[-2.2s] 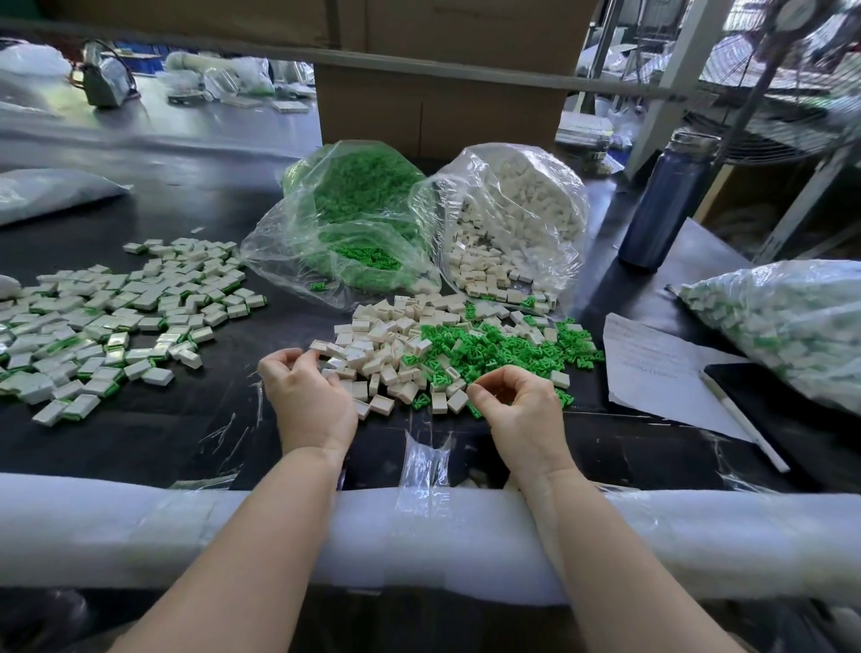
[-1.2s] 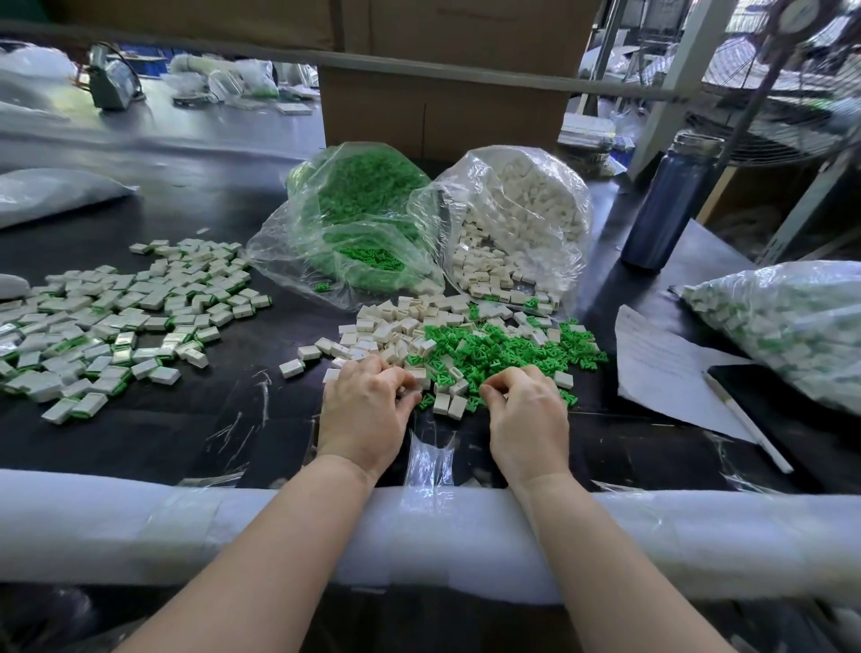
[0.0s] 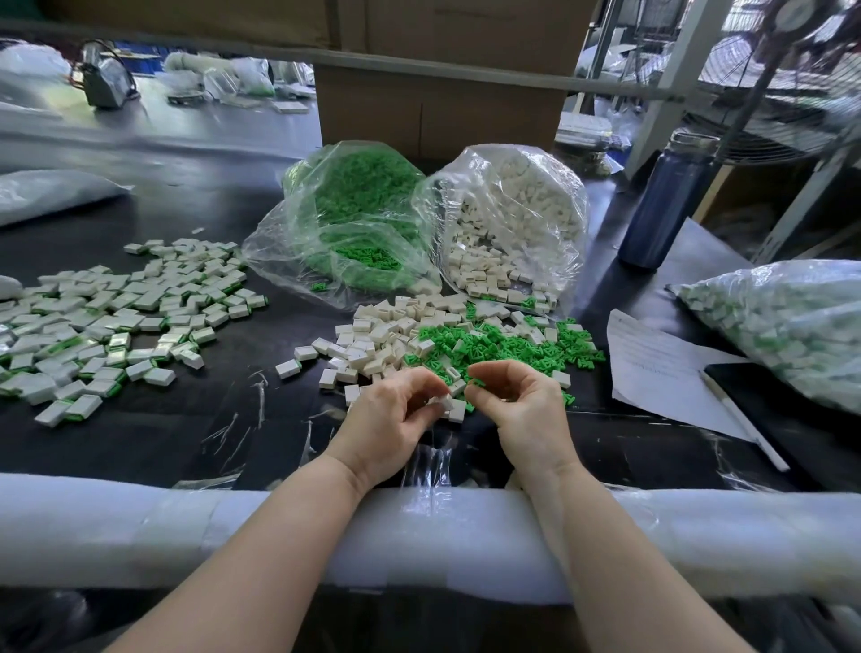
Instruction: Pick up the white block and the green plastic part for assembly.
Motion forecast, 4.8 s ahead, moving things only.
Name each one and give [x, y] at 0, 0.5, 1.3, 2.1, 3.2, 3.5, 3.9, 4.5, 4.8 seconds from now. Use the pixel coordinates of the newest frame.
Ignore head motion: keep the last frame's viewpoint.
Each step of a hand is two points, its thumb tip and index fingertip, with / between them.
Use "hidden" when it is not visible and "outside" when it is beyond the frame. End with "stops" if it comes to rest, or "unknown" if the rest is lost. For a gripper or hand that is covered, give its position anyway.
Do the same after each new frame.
small green plastic part: [470, 380] [474, 381] [457, 388] [448, 384] [444, 391] [444, 395] [449, 396] [446, 394] hidden
left hand: [449, 402]/[452, 394] [452, 410]/[455, 409] [447, 398]/[457, 388] [437, 388]/[442, 382] [433, 385]/[437, 391] [436, 387]/[439, 394] [441, 398]/[448, 404] [440, 396]/[451, 401] [437, 392]/[449, 397]
right hand: [457, 386]/[464, 373] [469, 381]/[473, 376] [457, 388]/[460, 384] [452, 388]/[455, 386] [445, 393]/[448, 393] [441, 397]/[447, 397] [442, 407]/[455, 395] [437, 405]/[452, 396] [440, 393]/[446, 408]

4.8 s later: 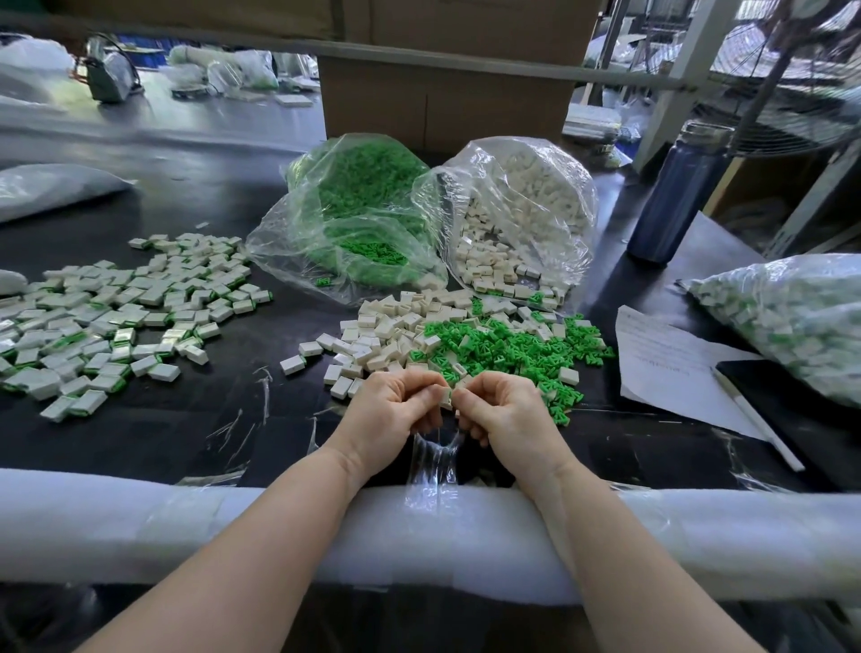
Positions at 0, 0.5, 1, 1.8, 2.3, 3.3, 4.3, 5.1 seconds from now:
left hand: [443, 388]/[455, 394] [446, 402]/[459, 399] [445, 393]/[459, 394] [446, 390]/[449, 373] [444, 386]/[448, 386] [451, 407]/[457, 402] [440, 395]/[452, 393] [459, 397]/[467, 390]
right hand: [446, 390]/[452, 405] [443, 406]/[455, 419] [444, 393]/[450, 407] [451, 390]/[457, 386] [453, 387]/[455, 394] [442, 407]/[453, 421] [450, 392]/[448, 395] [442, 384]/[430, 395]

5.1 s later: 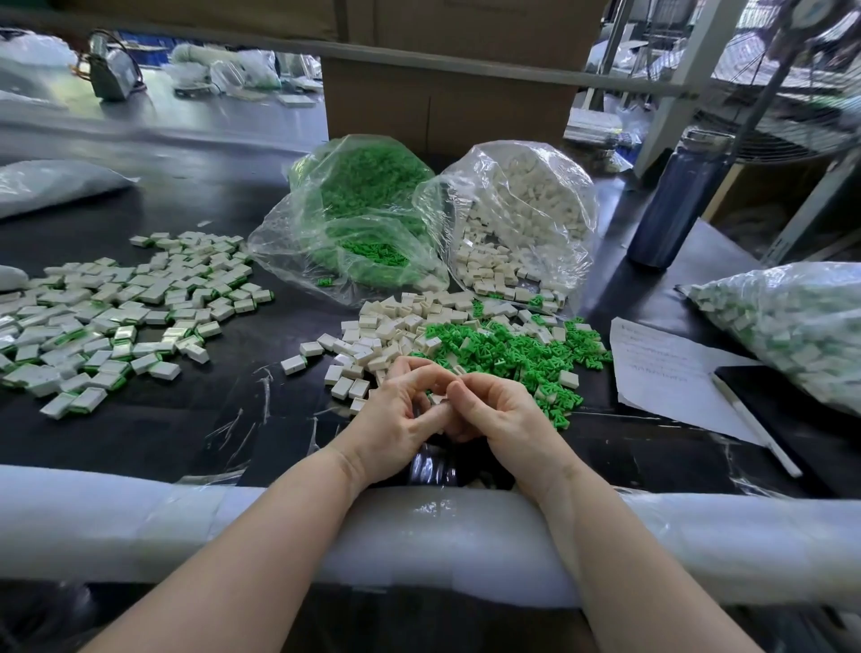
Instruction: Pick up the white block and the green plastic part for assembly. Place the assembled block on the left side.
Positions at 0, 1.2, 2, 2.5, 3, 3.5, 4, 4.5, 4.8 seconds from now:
white block: [439, 399] [441, 400] [384, 349] [340, 358] [299, 368] stops
small green plastic part: hidden hidden [388, 344] [348, 355] [308, 365] stops
white block: hidden hidden [438, 417] [438, 417] [440, 418] [447, 417] [444, 394] stops
small green plastic part: hidden hidden [476, 404] [476, 404] [475, 399] [470, 393] [464, 386] [457, 391] [456, 395]
left hand: [460, 399]/[468, 392] [462, 403]/[467, 396] [387, 350]/[390, 329] [344, 358]/[316, 340] [450, 405]/[446, 384] [457, 412]/[452, 400] [450, 400]/[454, 383] [451, 401]/[452, 391] [450, 403]/[455, 395]
right hand: [443, 386]/[431, 397] [448, 385]/[429, 397] [466, 374]/[470, 381] [485, 380]/[485, 382] [473, 387]/[478, 379] [471, 391]/[475, 388] [465, 384]/[468, 382] [454, 395]/[458, 393] [454, 396]/[459, 394]

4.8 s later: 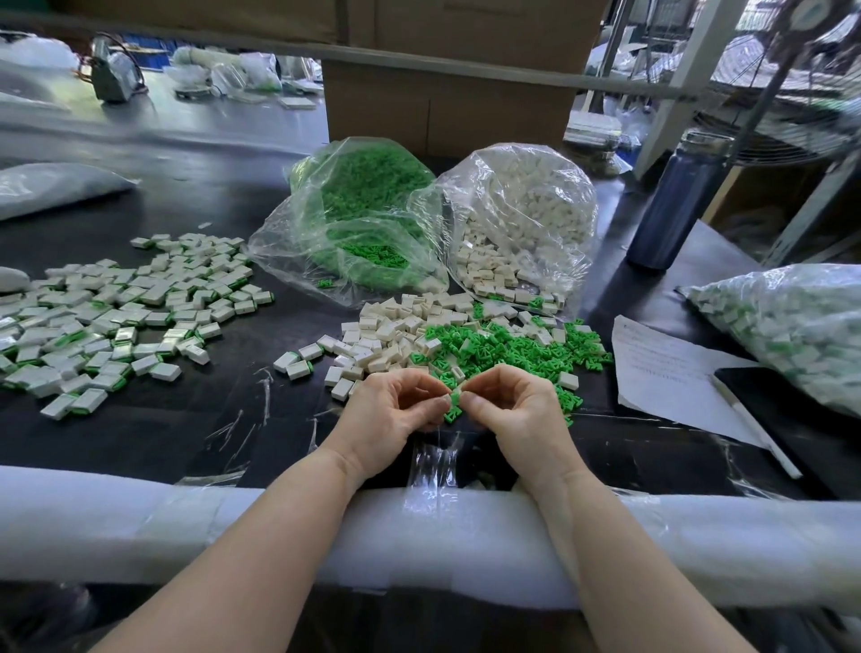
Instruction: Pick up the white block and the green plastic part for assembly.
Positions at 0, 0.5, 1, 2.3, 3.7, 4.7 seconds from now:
white block: [448, 400] [448, 400] [447, 420] [450, 426] [447, 410] [447, 399]
small green plastic part: [456, 396] [453, 398] [454, 420] [457, 413] [453, 409] hidden
left hand: [450, 404]/[455, 396] [446, 404]/[456, 395] [451, 421]/[460, 412] [455, 426]/[464, 424] [450, 405]/[456, 407] [459, 404]/[460, 380]
right hand: [454, 397]/[459, 395] [452, 398]/[455, 400] [451, 418]/[460, 402] [454, 425]/[463, 411] [451, 404]/[454, 415] [453, 393]/[461, 405]

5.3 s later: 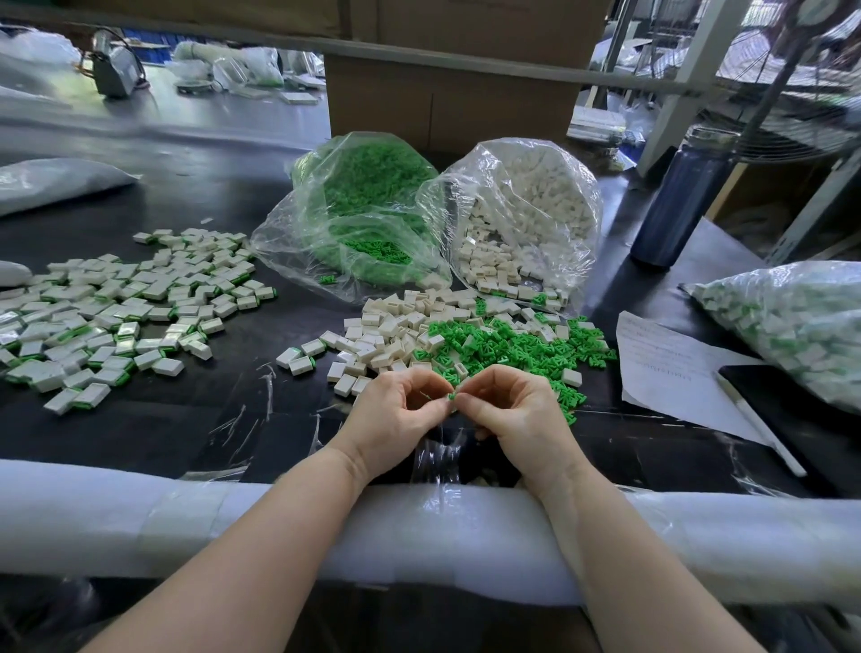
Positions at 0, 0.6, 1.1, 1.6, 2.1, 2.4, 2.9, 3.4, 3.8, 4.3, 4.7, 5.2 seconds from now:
left hand: [453, 398]/[459, 397] [460, 393]/[466, 386] [458, 400]/[463, 389] [459, 405]/[472, 393] [460, 407]/[474, 399] stops
right hand: [449, 399]/[456, 399] [456, 374]/[440, 407] [448, 382]/[440, 407] [444, 390]/[437, 404] [444, 389]/[430, 404] [445, 393]/[433, 409] stops

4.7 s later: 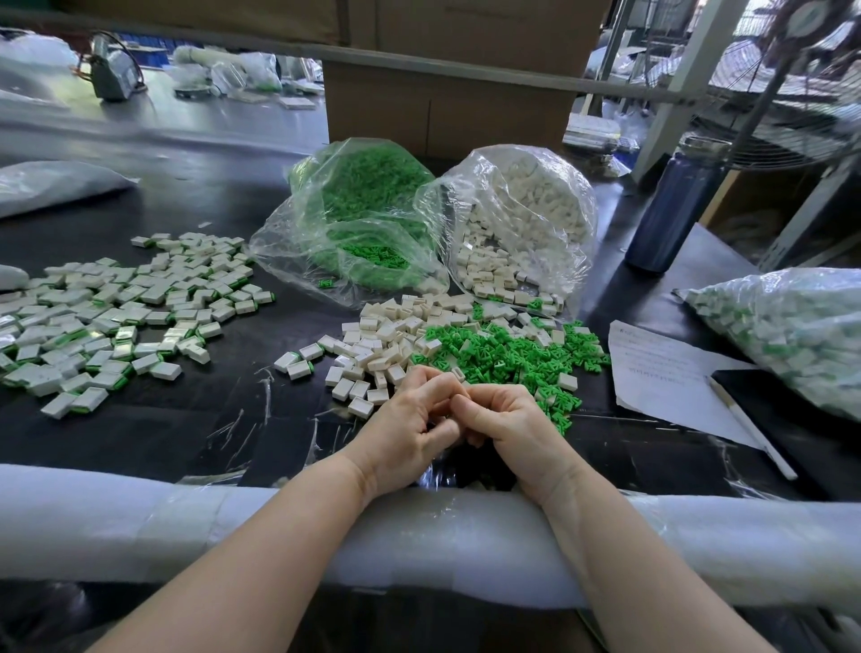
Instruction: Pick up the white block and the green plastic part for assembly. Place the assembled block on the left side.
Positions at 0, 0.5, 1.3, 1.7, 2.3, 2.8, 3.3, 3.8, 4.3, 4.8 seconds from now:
white block: hidden hidden hidden [452, 388] [450, 396] [455, 395] [325, 356] [313, 361] [301, 366] [301, 366]
small green plastic part: hidden hidden hidden [453, 387] [455, 388] [456, 390] [331, 350] hidden hidden hidden
small green plastic part: hidden hidden hidden hidden hidden hidden [454, 409] [454, 409] [462, 404] [470, 399]
left hand: [459, 418]/[475, 407] [456, 417]/[473, 406] [460, 421]/[477, 408] [454, 390]/[460, 384] [457, 395]/[459, 385] [457, 395]/[460, 380] [330, 350]/[322, 332] [374, 369]/[368, 343] [445, 392]/[436, 378] [456, 405]/[448, 392]
right hand: [447, 400]/[432, 412] [445, 400]/[431, 413] [446, 399]/[433, 413] [461, 380]/[453, 377] [452, 393]/[458, 397] [455, 386]/[460, 397] [491, 371]/[491, 383] [462, 398]/[467, 395] [446, 393]/[459, 387] [466, 396]/[476, 394]

